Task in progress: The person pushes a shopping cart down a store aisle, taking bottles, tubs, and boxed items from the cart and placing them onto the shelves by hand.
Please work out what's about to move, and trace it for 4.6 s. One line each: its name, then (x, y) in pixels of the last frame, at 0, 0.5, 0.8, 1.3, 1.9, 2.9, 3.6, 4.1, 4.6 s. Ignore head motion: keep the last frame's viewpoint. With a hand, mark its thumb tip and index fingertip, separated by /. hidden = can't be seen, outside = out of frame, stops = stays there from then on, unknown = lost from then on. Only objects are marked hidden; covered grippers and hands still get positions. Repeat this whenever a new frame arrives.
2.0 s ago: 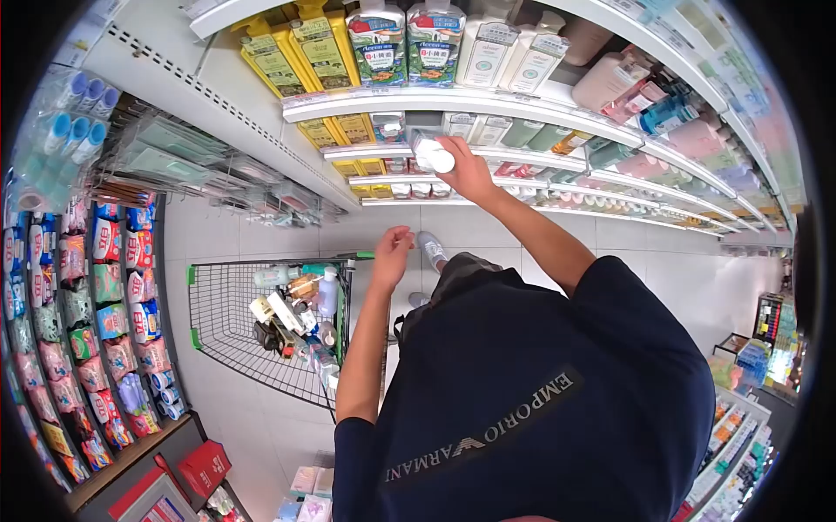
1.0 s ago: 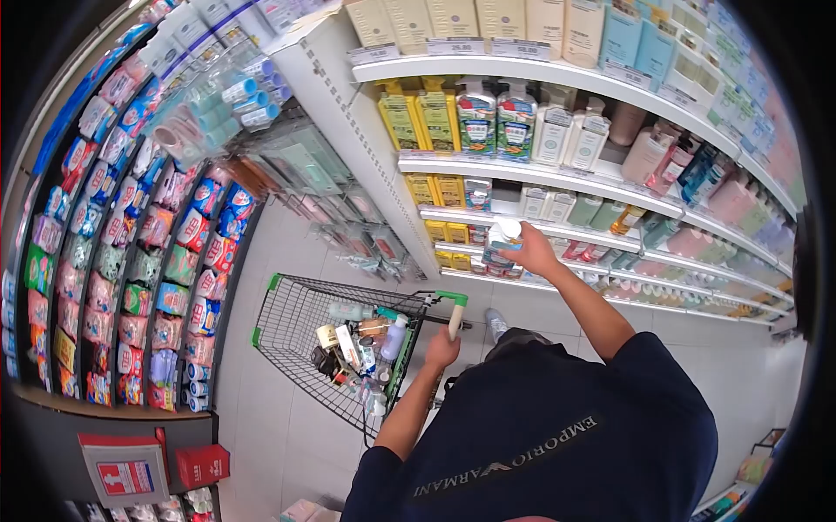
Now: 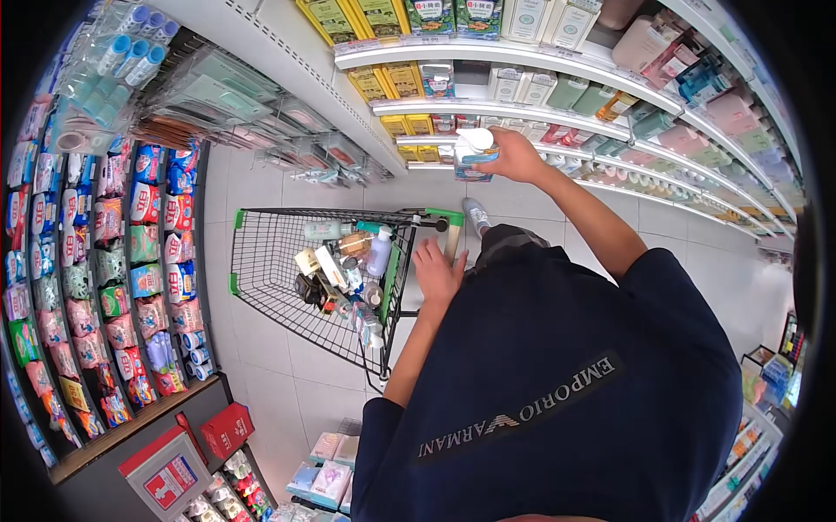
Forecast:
white pump bottle with blue and pink label: (474, 154) (429, 159) (429, 175) (432, 173) (427, 163) stops
white pump bottle with blue and pink label: (436, 80) (436, 80) (436, 80) (436, 80) (440, 81) (449, 57) (449, 68) (453, 83) (443, 74)
left hand: (461, 252)/(435, 238) (462, 172)/(405, 160) (461, 177)/(418, 166) (459, 168)/(415, 155) (442, 163)/(402, 154) stops
right hand: (478, 169)/(480, 139) (431, 180)/(436, 146) (450, 118)/(458, 102) (436, 84)/(442, 82) (440, 76)/(449, 73) (437, 60)/(443, 40) (443, 67)/(455, 60) (433, 71)/(448, 63) (424, 48)/(427, 42)

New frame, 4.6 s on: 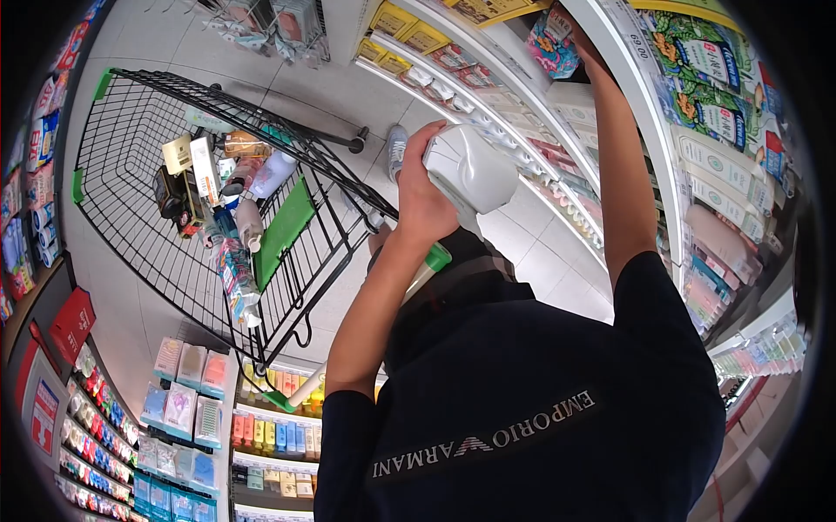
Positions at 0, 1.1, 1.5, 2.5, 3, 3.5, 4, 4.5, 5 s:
white pump bottle with blue and pink label: (468, 171) (469, 171) (468, 171) (469, 171) (470, 172) (468, 165) (535, 106) (566, 87) (553, 56)
white pump bottle with blue and pink label: (554, 44) (557, 26) (557, 24) (546, 25) (546, 24) hidden hidden hidden hidden
left hand: (484, 185)/(435, 129) (482, 187)/(439, 131) (483, 186)/(440, 129) (487, 190)/(442, 129) (488, 190)/(445, 127) (486, 194)/(438, 126) (528, 137)/(499, 79) (479, 167)/(492, 156) (354, 234)/(368, 231)
right hand: (576, 5)/(581, 1) (579, 15)/(585, 9) (581, 19)/(588, 13) (588, 34)/(597, 26) (595, 43)/(604, 35) (570, 58)/(578, 51) (530, 136)/(557, 101) (564, 113)/(590, 92) (555, 76)/(577, 66)

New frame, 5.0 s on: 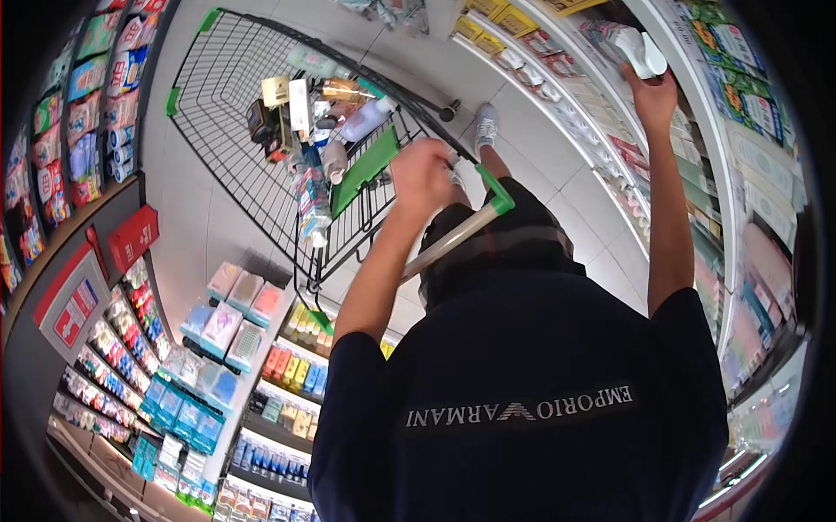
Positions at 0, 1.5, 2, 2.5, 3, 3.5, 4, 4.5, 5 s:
white pump bottle with blue and pink label: (622, 46) (621, 42) (622, 50) (625, 56) (610, 33) (607, 29) (607, 34) (626, 49) (627, 45)
white pump bottle with blue and pink label: (312, 202) (312, 202) (299, 208) (303, 212) (413, 130) (429, 112) (451, 116) (468, 115) (482, 127)
left hand: (431, 155)/(443, 153) (324, 203)/(314, 201) (297, 213)/(300, 206) (282, 214)/(307, 203) (386, 106)/(423, 97) (392, 88)/(423, 77) (418, 90)/(454, 86) (434, 87)/(472, 86) (450, 101)/(491, 99)
right hand: (623, 63)/(645, 58) (633, 53)/(652, 50) (631, 54)/(650, 50) (636, 56)/(656, 53) (622, 38)/(639, 36) (614, 31)/(636, 35) (620, 32)/(643, 28) (632, 71)/(652, 72) (601, 38)/(607, 21)

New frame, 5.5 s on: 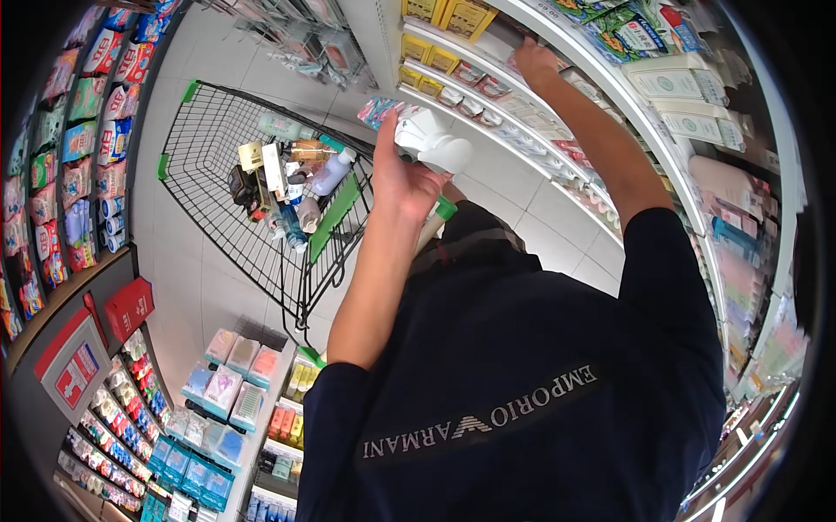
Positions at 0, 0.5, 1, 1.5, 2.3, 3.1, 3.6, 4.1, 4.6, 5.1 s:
white pump bottle with blue and pink label: (418, 133) (450, 110) (510, 68) (517, 52) (510, 40) stops
left hand: (389, 115)/(422, 112) (424, 85)/(452, 86) (490, 47)/(521, 54) (495, 33)/(523, 38) (489, 22)/(514, 24) (488, 21)/(518, 27) (481, 63)/(488, 70) (323, 230)/(326, 236) (336, 283)/(324, 281) (332, 283)/(321, 279)
right hand: (524, 57)/(528, 53) (525, 68)/(519, 55) (524, 108)/(539, 68) (524, 82)/(539, 51) (526, 70)/(540, 44) (524, 63)/(535, 42) (528, 70)/(543, 43) (436, 216)/(433, 183) (430, 196)/(432, 175) (423, 190)/(425, 172)

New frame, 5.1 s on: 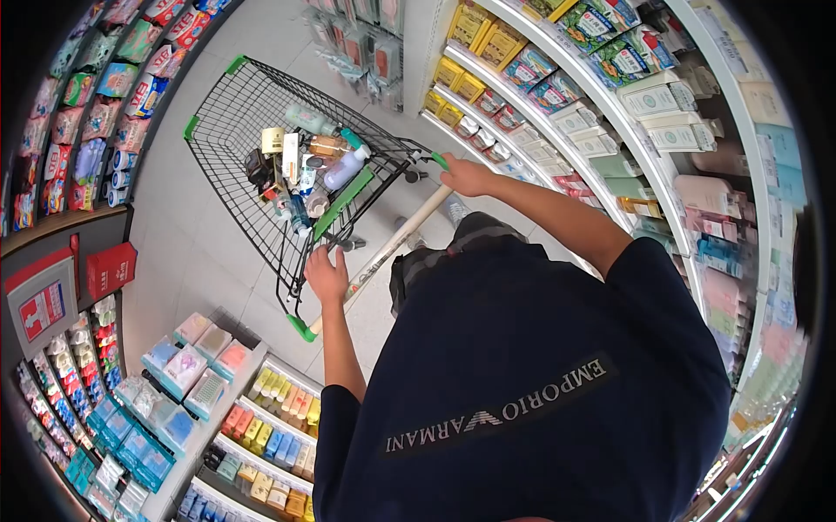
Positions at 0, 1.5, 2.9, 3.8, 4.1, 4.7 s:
black wire shopping cart with green trim: (298, 170) (308, 253) (312, 329) (327, 348) (335, 351) (348, 360)
left hand: (338, 249)/(327, 246) (431, 308)/(402, 300) (399, 320)/(376, 333) (349, 302)/(339, 323) (322, 307)/(319, 331) (296, 336)/(307, 355)
right hand: (442, 174)/(446, 163) (446, 173)/(433, 171) (306, 236)/(301, 236) (234, 296)/(236, 292) (220, 324)/(218, 319) (219, 372)/(216, 370)

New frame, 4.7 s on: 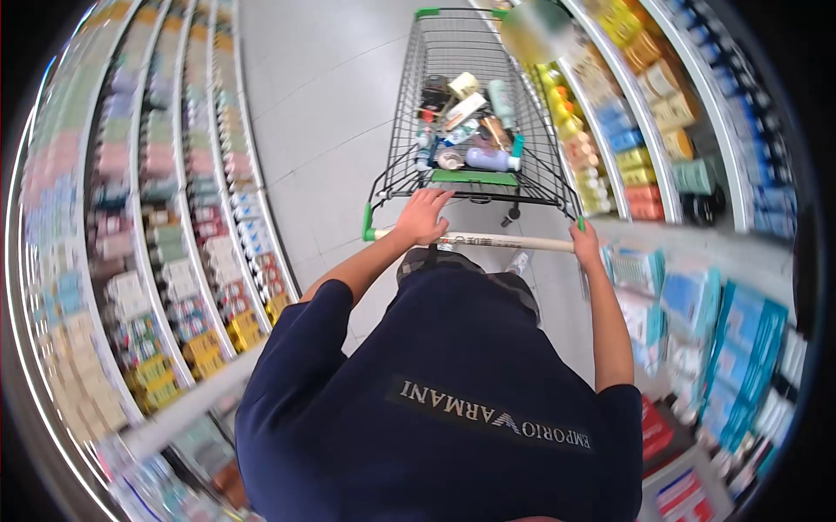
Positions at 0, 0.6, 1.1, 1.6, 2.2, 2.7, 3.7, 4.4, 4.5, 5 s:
black wire shopping cart with green trim: (466, 117) (475, 118) (453, 115) (442, 109) (451, 69) (450, 65) (471, 34) (532, 23) stops
cream tub with yellow lid: (464, 86) (464, 86) (464, 86) (464, 86) (464, 86) (433, 74) (530, 4) (690, 83) (692, 94) (707, 126)
left hand: (443, 218)/(449, 191) (455, 217)/(449, 197) (465, 217)/(455, 198) (477, 189)/(459, 198) (446, 118)/(435, 118) (444, 83)/(419, 83) (493, 19)/(514, 29) (667, 60)/(667, 80) (676, 77)/(672, 94) (693, 111)/(685, 119)
right hand: (571, 228)/(573, 231) (587, 211)/(590, 198) (584, 187)/(585, 182) (587, 179)/(589, 180) (594, 194)/(593, 194) (591, 200)/(595, 200) (582, 139)/(584, 143) (629, 131)/(629, 118) (665, 132)/(665, 122) (692, 136)/(708, 131)

